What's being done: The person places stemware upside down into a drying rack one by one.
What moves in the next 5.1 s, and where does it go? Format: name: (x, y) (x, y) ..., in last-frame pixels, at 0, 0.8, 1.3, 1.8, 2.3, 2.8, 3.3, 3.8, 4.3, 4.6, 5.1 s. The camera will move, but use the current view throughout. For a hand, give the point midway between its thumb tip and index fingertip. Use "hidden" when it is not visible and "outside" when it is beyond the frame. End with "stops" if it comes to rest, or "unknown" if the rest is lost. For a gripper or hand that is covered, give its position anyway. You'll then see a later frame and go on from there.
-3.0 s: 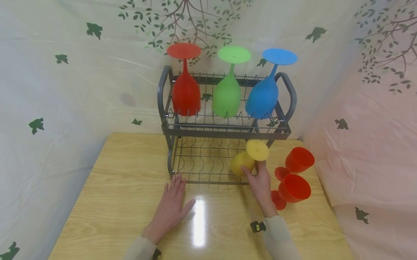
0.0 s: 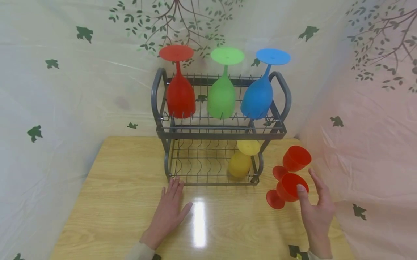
red plastic wine glass: (288, 190) (288, 190) (288, 190) (288, 190) (289, 190) (290, 187) (291, 184) (283, 182) (263, 184) (250, 185) (231, 184)
right hand: (305, 178) (304, 187) (300, 192) (295, 192) (293, 193) (294, 190) (295, 189) (288, 186) (269, 187) (255, 185) (237, 182)

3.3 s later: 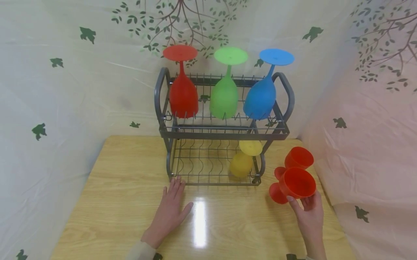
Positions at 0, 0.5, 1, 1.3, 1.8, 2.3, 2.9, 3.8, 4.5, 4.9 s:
red plastic wine glass: (293, 186) (285, 183) (266, 185) (252, 184) (234, 183) (225, 180) (217, 182) (217, 187) (217, 188) (214, 188)
right hand: (297, 190) (290, 187) (271, 187) (257, 185) (239, 182) (227, 181) (217, 182) (212, 188) (213, 188) (228, 184)

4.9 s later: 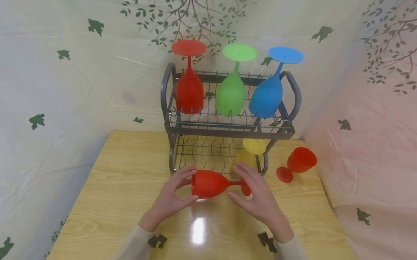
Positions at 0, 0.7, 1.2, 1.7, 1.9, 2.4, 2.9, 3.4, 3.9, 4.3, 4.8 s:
red plastic wine glass: (216, 184) (204, 178) (201, 174) (205, 172) (208, 172) (213, 173) (216, 173) (216, 173) (223, 167) (225, 164) (224, 161)
left hand: (199, 185) (184, 179) (180, 176) (185, 175) (187, 174) (192, 175) (194, 175) (195, 175) (190, 174) (188, 176) (189, 179)
right hand: (230, 181) (242, 177) (237, 178) (233, 178) (231, 178) (223, 177) (221, 176) (221, 174) (226, 169) (227, 165) (225, 163)

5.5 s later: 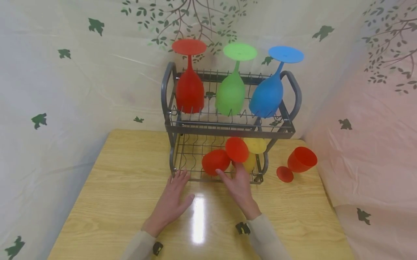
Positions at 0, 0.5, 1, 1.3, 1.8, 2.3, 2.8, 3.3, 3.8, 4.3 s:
right hand: (222, 161) (222, 160) (222, 159) (221, 158) (220, 159) (219, 158) (220, 158) (232, 164) (255, 166) (283, 164)

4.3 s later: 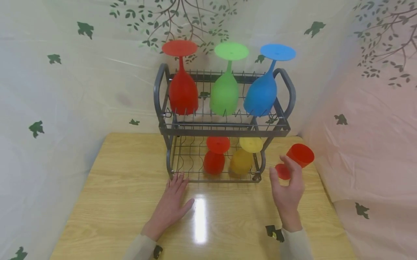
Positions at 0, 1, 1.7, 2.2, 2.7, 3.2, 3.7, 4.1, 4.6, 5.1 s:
right hand: (278, 162) (314, 151) (312, 152) (309, 157) (299, 159) (297, 161) (299, 162) (302, 162) stops

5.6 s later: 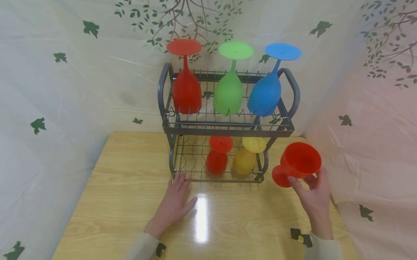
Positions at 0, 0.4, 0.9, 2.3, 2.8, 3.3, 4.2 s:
red plastic wine glass: (296, 164) (285, 168) (269, 172) (228, 184) (222, 188) stops
left hand: (194, 187) (196, 187) (199, 185) (207, 185) (210, 190) (214, 196) (212, 197)
right hand: (299, 167) (287, 172) (272, 175) (232, 186) (225, 190) (222, 192) (218, 192)

